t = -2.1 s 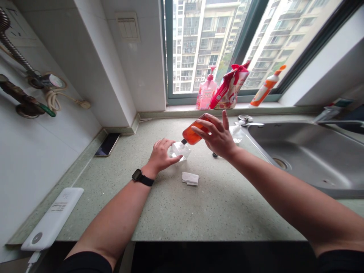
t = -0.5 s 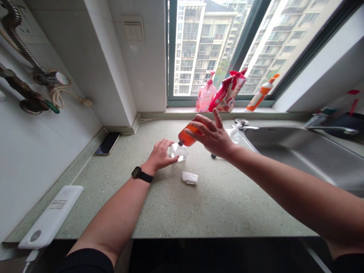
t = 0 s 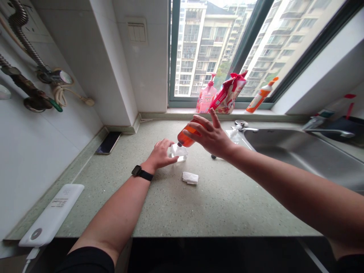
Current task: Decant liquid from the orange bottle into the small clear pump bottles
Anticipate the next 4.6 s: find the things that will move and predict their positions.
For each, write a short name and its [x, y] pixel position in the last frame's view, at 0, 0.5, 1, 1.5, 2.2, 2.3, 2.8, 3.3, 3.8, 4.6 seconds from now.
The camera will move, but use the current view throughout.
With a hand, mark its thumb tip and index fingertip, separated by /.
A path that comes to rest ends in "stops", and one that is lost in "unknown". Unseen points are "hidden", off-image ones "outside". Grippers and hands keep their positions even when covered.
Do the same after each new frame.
orange bottle: [188, 135] [186, 135] [186, 135] [186, 135] [189, 135] [191, 136] [196, 138] [200, 141] [205, 137] [219, 137]
right hand: [197, 135]/[181, 134] [195, 134]/[181, 136] [194, 134]/[180, 137] [193, 133]/[181, 136] [198, 134]/[185, 132] [200, 135]/[186, 132] [204, 141]/[192, 131] [205, 147]/[198, 135] [204, 145]/[208, 129] [213, 142]/[219, 135]

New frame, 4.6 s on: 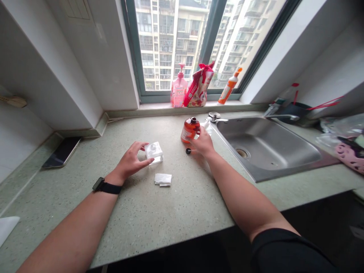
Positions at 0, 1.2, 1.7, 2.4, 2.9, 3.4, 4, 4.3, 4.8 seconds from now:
folded white tissue: [163, 180] [163, 181] [173, 145] [163, 149] [162, 151] [161, 150] [163, 150] [164, 154] [162, 179]
left hand: [152, 159]/[150, 147] [153, 160]/[150, 146] [157, 164]/[154, 148] [159, 166]/[157, 149] [159, 167]/[158, 149] [160, 166]/[158, 149] [157, 160]/[149, 147] [155, 159]/[148, 146] [154, 158]/[148, 146]
right hand: [186, 137]/[192, 129] [166, 181]/[165, 178] [171, 146]/[173, 147] [166, 152]/[158, 151] [163, 155]/[156, 155] [164, 155]/[155, 153] [164, 155]/[155, 153] [165, 154]/[160, 154] [163, 177]/[162, 176]

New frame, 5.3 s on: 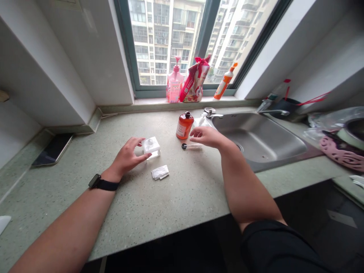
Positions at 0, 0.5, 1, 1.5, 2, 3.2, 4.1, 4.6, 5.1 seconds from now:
white pump head with tube: [195, 146] [195, 145] [167, 120] [156, 125] [157, 127] [150, 139] stops
right hand: [190, 141]/[191, 140] [198, 149]/[197, 145] [178, 125]/[176, 121] [162, 130]/[162, 127] [160, 134]/[156, 129] [154, 147]/[145, 142] [154, 146]/[144, 143] [152, 147]/[148, 144] [144, 144]/[153, 140]

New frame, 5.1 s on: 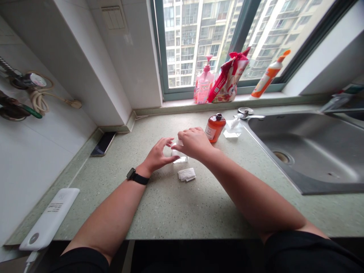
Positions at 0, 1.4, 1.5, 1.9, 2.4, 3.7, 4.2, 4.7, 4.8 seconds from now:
right hand: [172, 145]/[180, 142] [177, 147]/[175, 140] [177, 148]/[175, 139] [181, 147]/[171, 141] [181, 149]/[170, 137] [180, 149]/[171, 140] stops

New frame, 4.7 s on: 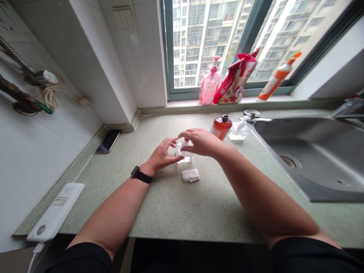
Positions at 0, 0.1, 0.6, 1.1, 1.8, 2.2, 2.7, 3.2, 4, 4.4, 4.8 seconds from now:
small clear square bottle: [184, 155] [184, 155] [184, 155] [184, 155] [184, 155] [184, 154] [185, 150] [261, 132] [255, 142] [262, 142] [262, 142]
white pump head with tube: [185, 142] [185, 143] [184, 143] [184, 143] [184, 144] [185, 142] [188, 140] [256, 124] [257, 130] [260, 134] [260, 134]
left hand: [185, 159]/[180, 141] [185, 159]/[181, 142] [185, 159]/[181, 142] [185, 159]/[181, 142] [186, 159]/[178, 139] [188, 158]/[177, 140] [177, 147]/[174, 135] [176, 144]/[173, 137] [176, 145]/[173, 138] stops
right hand: [183, 149]/[178, 141] [184, 149]/[177, 142] [184, 148]/[176, 143] [183, 147]/[180, 143] [185, 148]/[181, 143] [185, 146]/[181, 142] [187, 145]/[184, 143] [248, 129]/[244, 125] [252, 140]/[252, 135] [230, 118]/[235, 106] [217, 130]/[223, 109]

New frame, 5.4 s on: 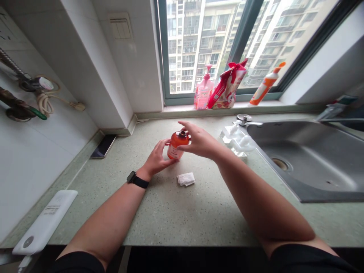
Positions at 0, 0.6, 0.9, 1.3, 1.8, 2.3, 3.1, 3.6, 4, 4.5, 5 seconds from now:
orange bottle: [178, 145] [172, 146] [172, 146] [172, 146] [174, 147] [174, 146] [171, 144] stops
small black bottle cap: [212, 155] [212, 155] [212, 156] [206, 151] [187, 132] [181, 134] [182, 138] [183, 139] [183, 140] stops
left hand: [180, 160]/[173, 140] [177, 156]/[170, 141] [176, 156]/[170, 142] [175, 157]/[171, 141] [178, 158]/[173, 142] [178, 157]/[171, 141] [175, 153]/[166, 137] [171, 150]/[165, 135] stops
right hand: [179, 148]/[177, 123] [201, 140]/[207, 141] [209, 159]/[212, 153] [207, 153]/[204, 151] [185, 132]/[188, 131] [181, 137]/[181, 132] [181, 140]/[180, 138] [186, 144]/[183, 139] [184, 145]/[184, 140] [184, 145]/[185, 141] [182, 144]/[186, 144]

